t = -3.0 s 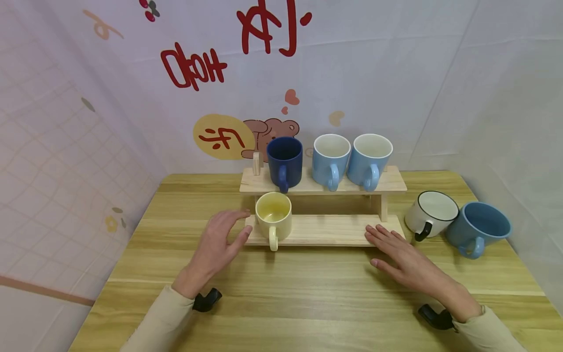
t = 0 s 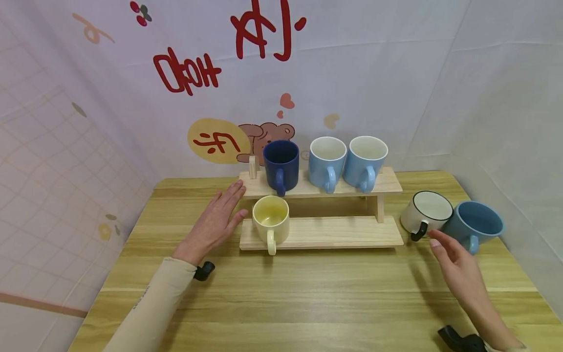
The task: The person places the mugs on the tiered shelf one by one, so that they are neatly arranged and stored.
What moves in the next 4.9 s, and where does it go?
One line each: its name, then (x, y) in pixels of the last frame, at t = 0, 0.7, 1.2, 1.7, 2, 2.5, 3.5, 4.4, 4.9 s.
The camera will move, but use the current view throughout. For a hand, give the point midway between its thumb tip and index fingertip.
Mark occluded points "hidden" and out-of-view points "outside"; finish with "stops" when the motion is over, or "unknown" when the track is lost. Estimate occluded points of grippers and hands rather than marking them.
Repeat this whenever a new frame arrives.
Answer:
white mug with black rim and handle: (427, 214) (427, 214) (427, 214) (427, 214) (427, 214) (432, 210) (411, 214) (363, 225) (338, 226)
right hand: (435, 237) (424, 230) (418, 227) (421, 228) (425, 230) (432, 233) (415, 247) (373, 259) (347, 260)

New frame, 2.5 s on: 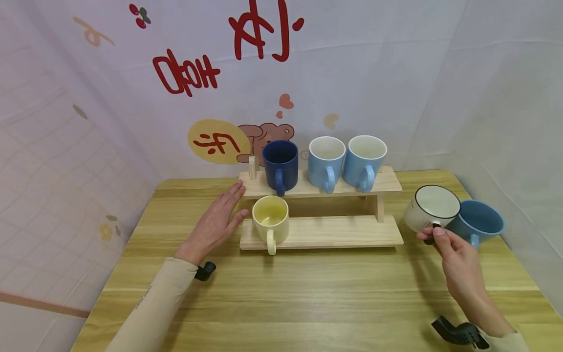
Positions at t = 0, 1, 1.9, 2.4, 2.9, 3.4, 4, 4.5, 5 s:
white mug with black rim and handle: (432, 209) (410, 213) (362, 224) (337, 226) (319, 225) (312, 220) stops
right hand: (431, 232) (415, 247) (372, 258) (346, 260) (324, 256) (313, 248) (310, 244) (308, 245) (323, 247)

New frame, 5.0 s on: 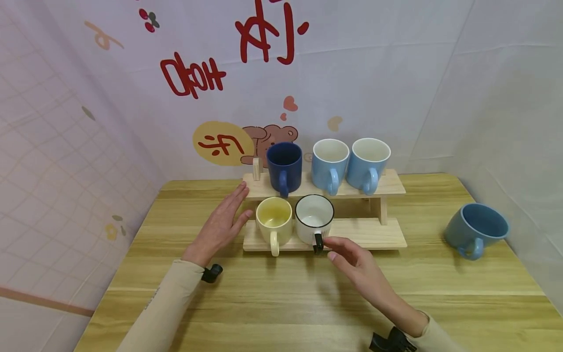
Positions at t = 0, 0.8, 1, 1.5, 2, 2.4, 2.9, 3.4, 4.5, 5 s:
large teal-blue mug: (477, 228) (477, 228) (477, 228) (477, 228) (477, 228) (477, 228) (477, 227) (477, 226) (465, 221) (437, 219)
right hand: (326, 248) (402, 239) (424, 238) (475, 245) (498, 252) (493, 251) (476, 246) (473, 243) (468, 250) (442, 254)

